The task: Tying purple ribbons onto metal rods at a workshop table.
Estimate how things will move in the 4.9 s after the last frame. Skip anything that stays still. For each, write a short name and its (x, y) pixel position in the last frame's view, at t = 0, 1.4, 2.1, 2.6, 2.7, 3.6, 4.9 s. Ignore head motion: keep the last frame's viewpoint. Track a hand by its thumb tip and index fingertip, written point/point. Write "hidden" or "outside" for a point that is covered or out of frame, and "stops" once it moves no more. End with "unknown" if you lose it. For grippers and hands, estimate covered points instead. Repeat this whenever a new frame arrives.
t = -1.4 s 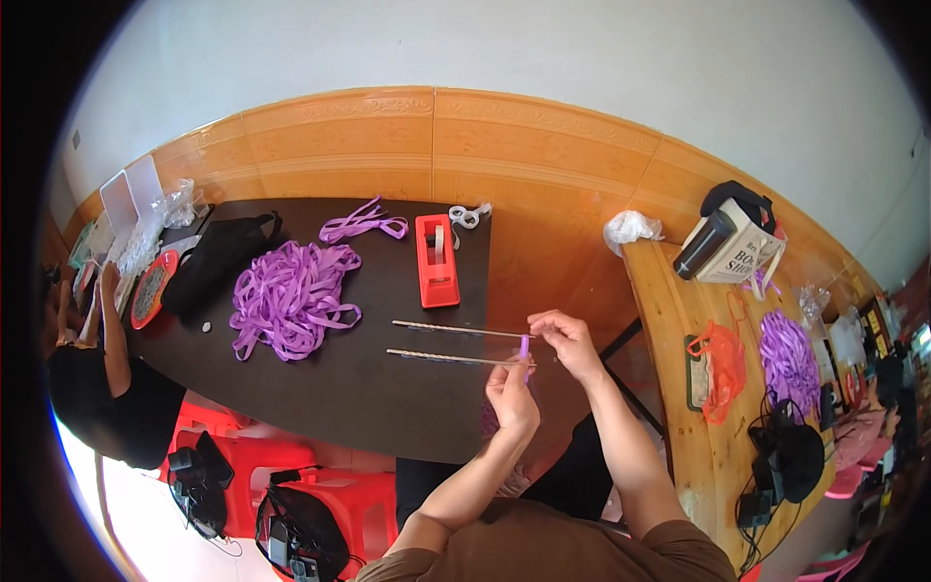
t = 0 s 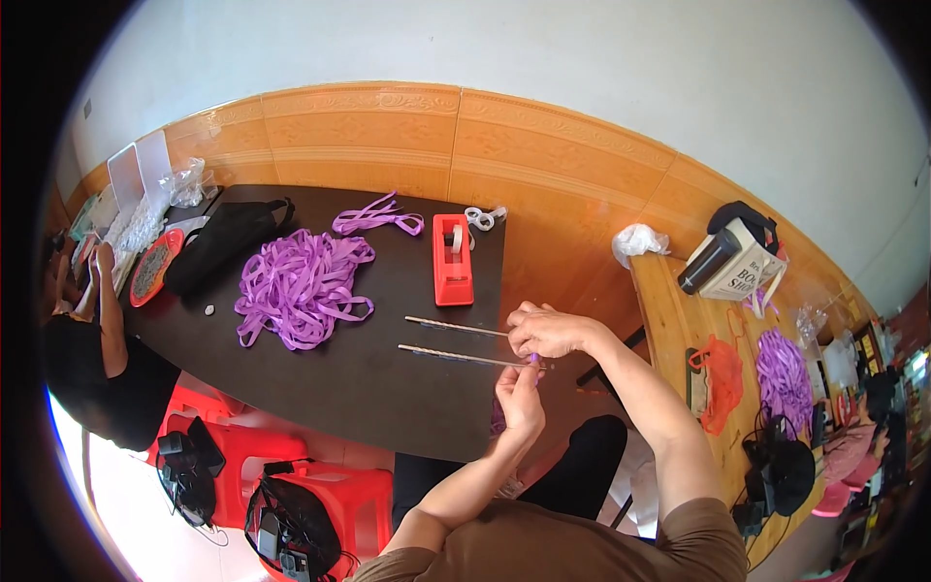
purple ribbon: hidden hidden (364, 302) (474, 385) (496, 393) (577, 414) (579, 423)
left hand: (533, 362)/(535, 367) (539, 387)/(541, 384) (363, 321)/(359, 318) (559, 439)/(560, 437) (574, 439)/(575, 441) (564, 415)/(572, 418) (561, 429)/(564, 432)
right hand: (525, 357)/(531, 356) (540, 344)/(529, 345) (541, 364)/(541, 370) (553, 424)/(549, 401) (573, 429)/(567, 414) (595, 409)/(592, 401) (584, 427)/(583, 412)

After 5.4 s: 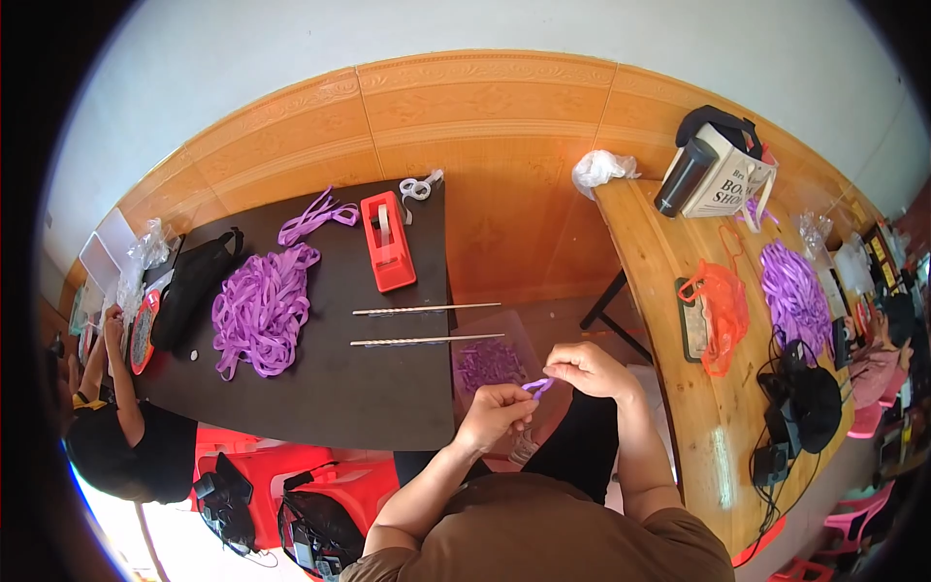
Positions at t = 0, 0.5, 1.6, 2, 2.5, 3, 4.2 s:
purple ribbon: (538, 387) (540, 391) (487, 324) (488, 333) (491, 363) (490, 362) (495, 372)
left hand: (535, 404)/(536, 409) (534, 400)/(537, 403) (491, 340)/(491, 334) (493, 359)/(497, 356) (499, 420)/(503, 420) (495, 419)/(496, 416) (498, 392)/(501, 391)
right hand: (553, 379)/(555, 375) (548, 386)/(544, 374) (488, 311)/(481, 303) (494, 367)/(491, 360) (493, 396)/(496, 397) (490, 414)/(490, 419) (503, 458)/(494, 457)

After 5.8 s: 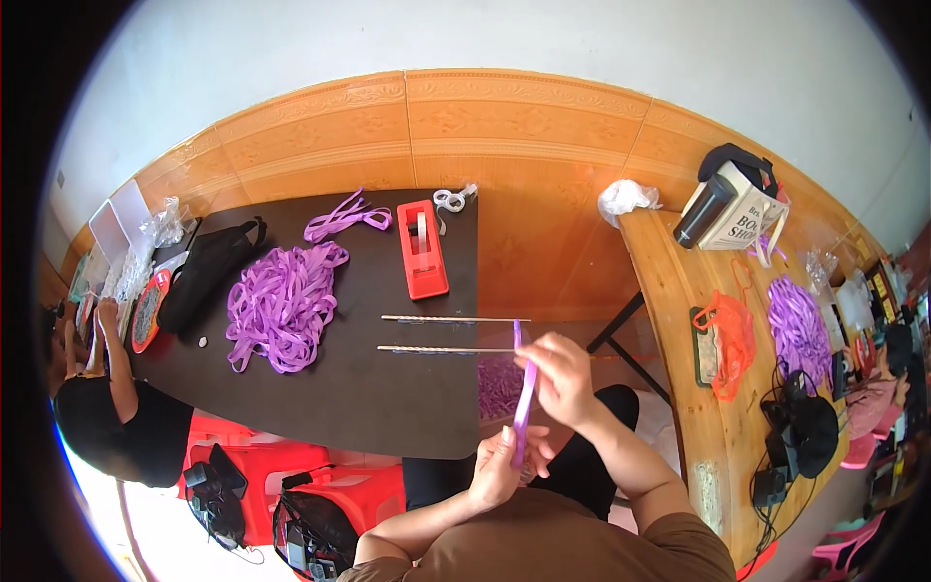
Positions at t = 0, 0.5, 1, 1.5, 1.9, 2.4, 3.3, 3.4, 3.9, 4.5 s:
purple ribbon: (525, 390) (506, 295) (513, 306) (512, 340) (503, 341) (506, 350) (507, 349) (509, 351) (514, 357) (517, 363)
left hand: (509, 432)/(542, 434) (512, 357)/(518, 349) (515, 328)/(508, 312) (512, 327)/(517, 321) (506, 328)/(514, 324) (508, 327)/(515, 324) (510, 373)/(512, 370) (511, 376)/(513, 374) (518, 399)/(520, 402) (519, 421)/(528, 428)
right hand: (522, 363)/(520, 352) (513, 278)/(511, 287) (511, 296)/(512, 305) (511, 340)/(509, 348) (524, 367)/(525, 357) (508, 395)/(510, 389) (509, 426)/(509, 410) (529, 412)/(529, 398) (528, 384)/(519, 368) (515, 382)/(518, 371)

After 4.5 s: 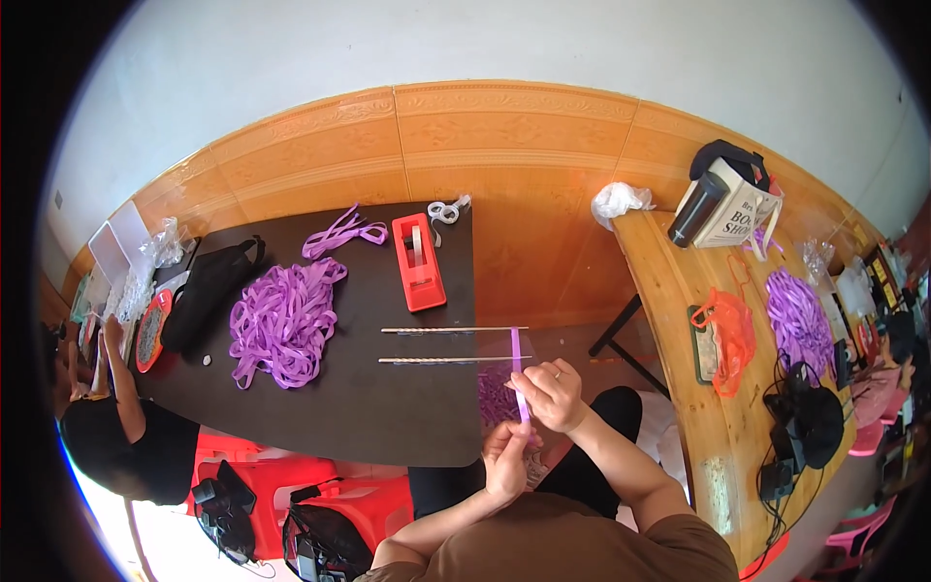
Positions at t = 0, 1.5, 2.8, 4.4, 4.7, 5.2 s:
purple ribbon: (518, 370) (510, 345) (513, 352) hidden (511, 334) (516, 336)
left hand: (522, 427)/(531, 434) (513, 341)/(516, 336) (493, 368)/(511, 363) (487, 366)/(524, 351) stops
right hand: (516, 388)/(518, 377) (516, 351)/(511, 351) (514, 372)/(511, 381) (421, 259)/(422, 266) (424, 282)/(424, 289) (432, 288)/(441, 301)

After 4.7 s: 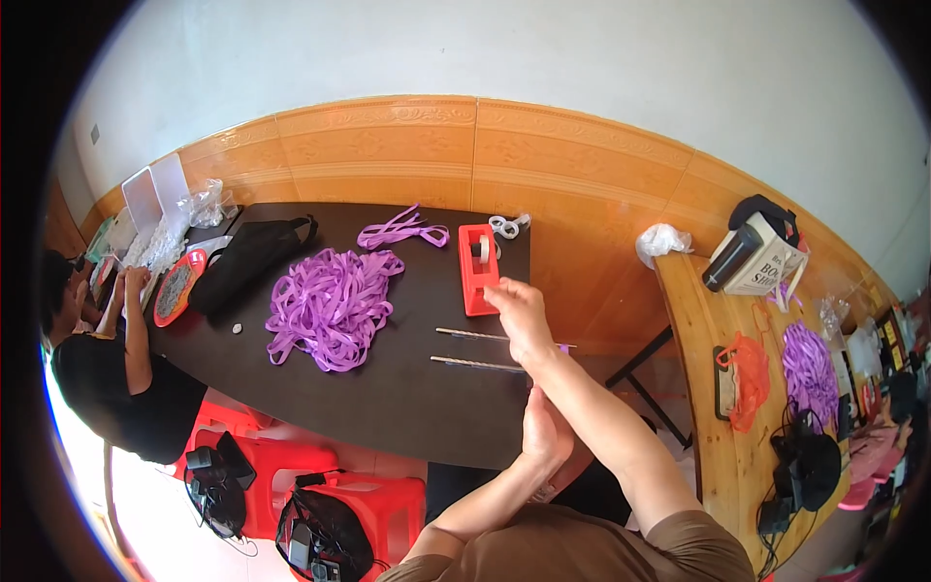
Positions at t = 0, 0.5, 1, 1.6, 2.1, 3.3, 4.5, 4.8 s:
left hand: (536, 381)/(561, 364) (534, 379)/(564, 367) (532, 375)/(563, 373) (537, 365)/(554, 372) (552, 355)/(555, 364) (553, 357)/(547, 367) (557, 368)/(555, 367) (561, 368)/(560, 376)
right hand: (488, 290)/(486, 296) (492, 297)/(497, 311) (521, 309)/(517, 315) (570, 360)/(572, 366) (566, 361)/(571, 365) (572, 350)/(571, 360) (569, 363)/(563, 364) (562, 365)/(541, 363)

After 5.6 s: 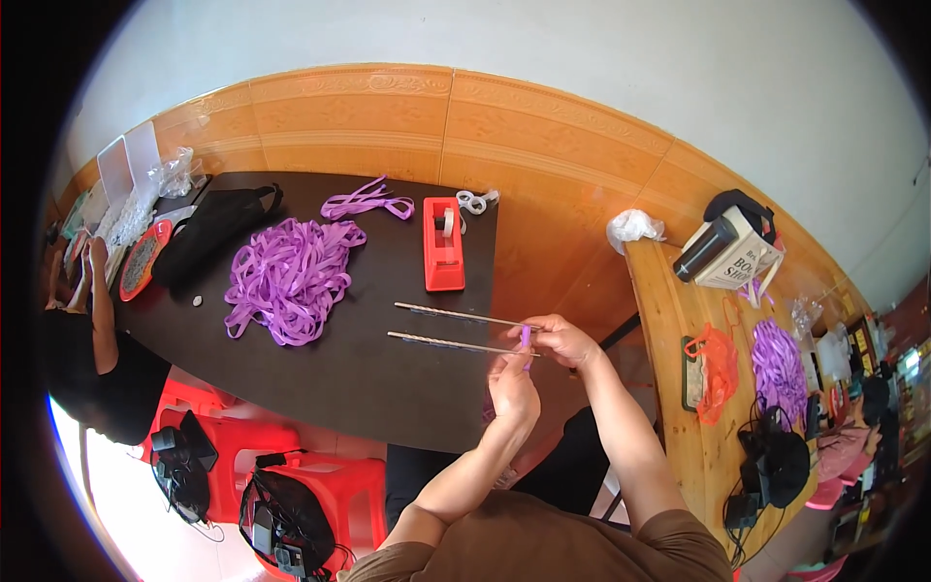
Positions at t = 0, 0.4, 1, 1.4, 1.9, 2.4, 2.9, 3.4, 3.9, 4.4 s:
left hand: (523, 348)/(521, 359) (528, 350)/(524, 361) (530, 351)/(526, 363) (530, 351)/(527, 361) (531, 348)/(526, 360) (529, 349)/(525, 356) (522, 351)/(522, 353) (517, 354)/(519, 353) (520, 364)/(525, 367) (564, 455)/(570, 454)
right hand: (527, 337)/(514, 336) (512, 323)/(503, 324) (522, 337)/(516, 339) (521, 340)/(516, 341) (523, 343)/(523, 342) (520, 338)/(525, 341) (534, 342)/(532, 342) (532, 335)/(537, 343) (503, 343)/(490, 341) (532, 334)/(533, 326)

